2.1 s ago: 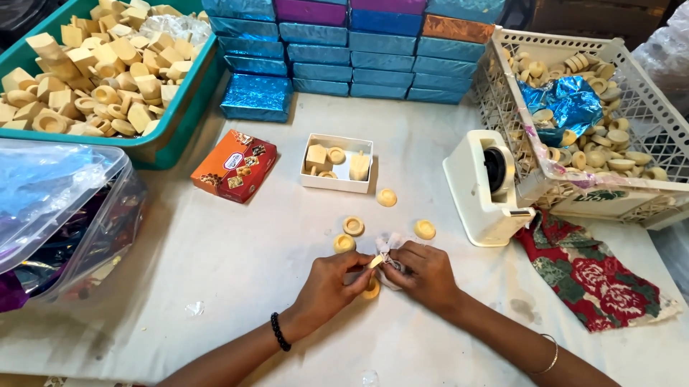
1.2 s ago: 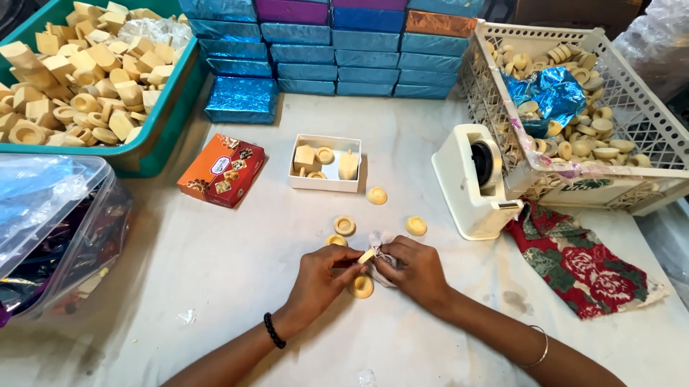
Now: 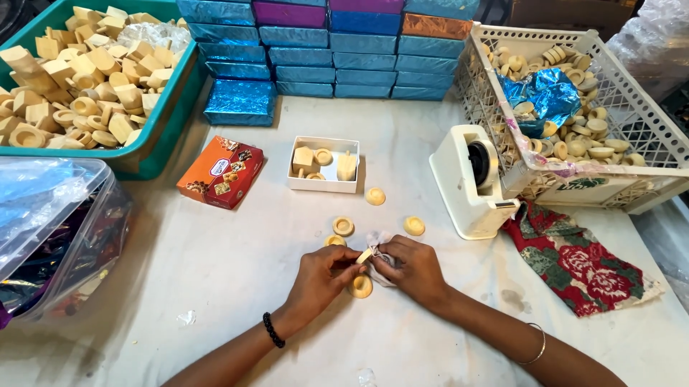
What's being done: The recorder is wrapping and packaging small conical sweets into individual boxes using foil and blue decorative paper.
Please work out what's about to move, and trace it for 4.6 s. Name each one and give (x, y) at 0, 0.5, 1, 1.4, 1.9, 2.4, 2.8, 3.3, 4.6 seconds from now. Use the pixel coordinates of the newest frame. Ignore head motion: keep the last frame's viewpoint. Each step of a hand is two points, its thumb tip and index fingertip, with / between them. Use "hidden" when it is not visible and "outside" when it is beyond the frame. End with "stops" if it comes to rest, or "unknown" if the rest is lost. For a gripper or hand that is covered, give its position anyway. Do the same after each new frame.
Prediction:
small round wooden dish: (364, 256) (363, 256) (363, 256) (362, 256) (363, 256) (363, 254) (354, 241) (361, 256) (361, 254)
left hand: (361, 268)/(361, 257) (361, 268)/(360, 257) (360, 268)/(359, 257) (360, 269)/(359, 257) (360, 268)/(359, 257) (360, 267)/(360, 256) (347, 249)/(350, 242) (358, 266)/(358, 254) (355, 263)/(358, 252)

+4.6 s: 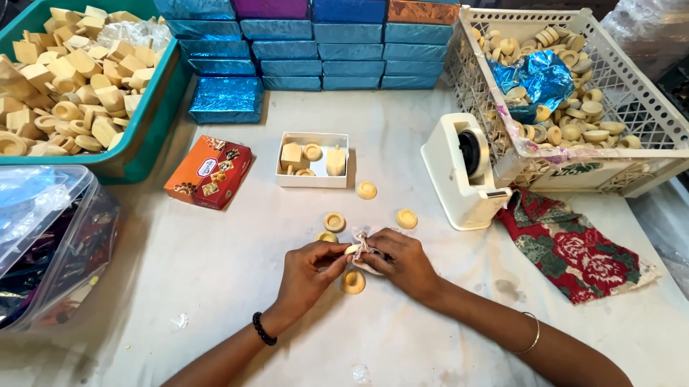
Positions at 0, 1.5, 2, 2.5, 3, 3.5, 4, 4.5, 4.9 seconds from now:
small round wooden dish: (352, 249) (351, 244) (351, 248) (351, 252) (356, 251) (360, 250) (347, 240) (333, 229) (302, 162)
left hand: (346, 258)/(349, 247) (346, 255)/(350, 246) (350, 268)/(349, 263) (350, 263)/(349, 254) (354, 268)/(348, 267) (355, 267)/(351, 255) (357, 269)/(356, 254) (330, 244)/(330, 219) (298, 157)/(302, 139)
right hand: (364, 258)/(367, 245) (364, 255)/(364, 241) (368, 262)/(361, 245) (376, 257)/(364, 239) (369, 264)/(360, 251) (373, 253)/(374, 243) (370, 259)/(368, 249) (364, 256)/(372, 251) (358, 269)/(366, 260)

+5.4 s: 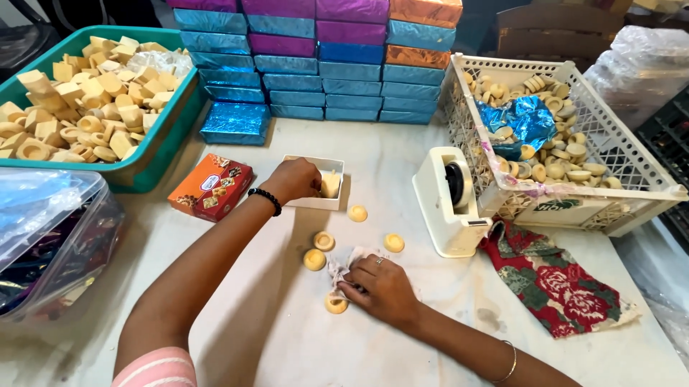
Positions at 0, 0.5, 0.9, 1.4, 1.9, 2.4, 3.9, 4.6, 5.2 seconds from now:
pale pink cloth: (344, 270) (344, 270) (343, 272) (340, 269) (341, 269) (343, 268) (471, 282) stops
orange and red printed box lid: (211, 187) (211, 187) (211, 187) (211, 187) (211, 187) (211, 187) (297, 173) (307, 178) (300, 179)
left hand: (311, 192)/(314, 188) (312, 190)/(316, 188) (312, 183)/(309, 185) (310, 177)/(310, 175) (306, 170)/(306, 174) (282, 165)/(278, 157) (301, 208)/(309, 183) (293, 207)/(283, 175) (292, 208)/(285, 180)
right hand: (342, 287)/(351, 282) (342, 286)/(351, 282) (341, 287)/(350, 282) (340, 288)/(349, 283) (340, 287)/(350, 282) (358, 270)/(354, 261) (332, 207)/(318, 163) (350, 200)/(333, 184) (312, 182)/(320, 146)

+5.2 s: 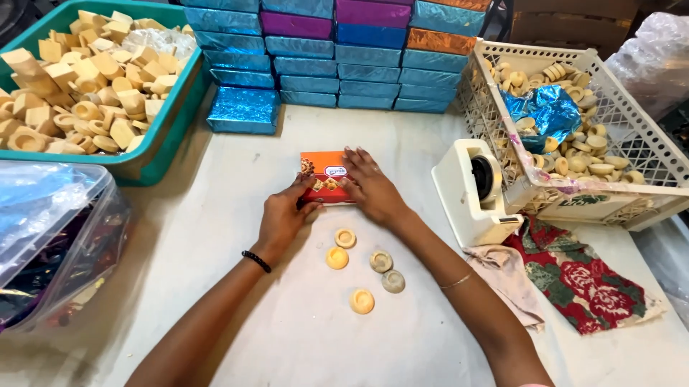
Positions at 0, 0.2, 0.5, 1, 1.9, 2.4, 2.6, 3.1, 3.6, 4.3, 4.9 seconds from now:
orange and red printed box lid: (328, 176) (332, 178) (330, 179) (329, 181) (321, 175) (316, 167) (322, 170) (323, 145) (325, 153) (333, 150) (332, 157)
small white cardboard box: (333, 204) (333, 204) (330, 207) (330, 210) (330, 203) (322, 194) (328, 199) (324, 175) (327, 180) stops
blue and silver foil sheet: (543, 115) (543, 115) (543, 115) (543, 115) (543, 115) (543, 115) (543, 115) (543, 115) (543, 115) (571, 105) (553, 29)
small round wooden dish: (379, 210) (379, 210) (379, 210) hidden hidden (386, 271) (390, 276) (395, 280) (424, 275) stops
small round wooden dish: (416, 241) (416, 241) (416, 241) hidden hidden hidden hidden (440, 275) (437, 274) (437, 274) (465, 280)
small round tan wooden dish: (346, 238) (346, 238) (346, 238) (346, 238) hidden hidden hidden (393, 282) (423, 297) stops
small round yellow wooden dish: (337, 257) (337, 257) (337, 257) (337, 257) (365, 292) (375, 294) (379, 297) (382, 300) (409, 319) stops
small round wooden dish: (362, 301) (362, 301) (362, 301) (362, 301) (388, 304) (403, 306) (406, 309) (406, 314) (409, 312) (409, 312) (448, 333)
small round grey wooden dish: (393, 282) (393, 282) (393, 282) (393, 282) (393, 282) (393, 282) (393, 282) (393, 282) (393, 282) (393, 282) (468, 327)
left hand: (320, 206)/(313, 177) (320, 206)/(312, 178) (318, 207)/(310, 179) (317, 206)/(311, 178) (316, 200)/(307, 175) (301, 193)/(294, 167) (304, 199)/(298, 170) (306, 175)/(300, 150) (306, 178)/(302, 154) (310, 181)/(308, 151) (464, 304)/(458, 260)
right hand: (341, 179)/(350, 142) (348, 187)/(346, 165) (380, 191)/(381, 183) (359, 238)/(360, 229) (369, 307)/(365, 281) (385, 323)/(373, 285) (389, 318)/(374, 286) (388, 323)/(379, 293) (424, 282)/(415, 245) (637, 89)/(635, 86) (645, 57)/(651, 47)

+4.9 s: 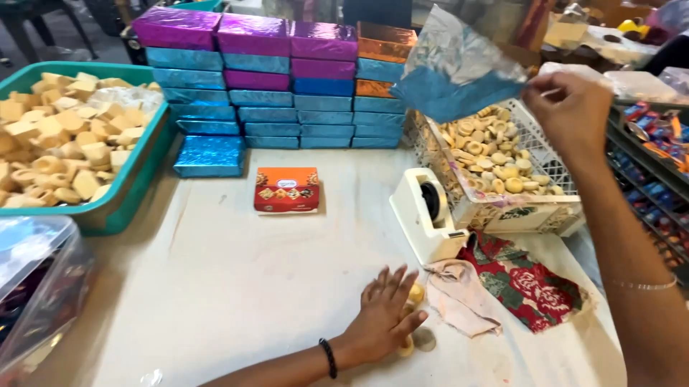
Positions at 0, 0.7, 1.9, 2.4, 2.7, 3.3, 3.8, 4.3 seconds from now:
blue and silver foil sheet: (458, 73) (323, 202) (295, 259) (301, 267) (302, 274) (288, 271) (291, 262) (290, 258)
small round wooden dish: (415, 293) (392, 304) stops
left hand: (417, 317)/(409, 276) (285, 239)/(261, 193) (228, 234)/(231, 242) (236, 240)/(228, 243) (245, 240)/(231, 240) (295, 282)/(294, 271) (316, 318)/(306, 308) (309, 314)/(307, 310)
right hand: (527, 92)/(530, 84) (403, 210)/(404, 203) (387, 281)/(369, 268) (372, 324)/(367, 321) (373, 333)/(367, 335) (344, 304)/(333, 298) (345, 315)/(325, 282) (343, 316)/(325, 283)

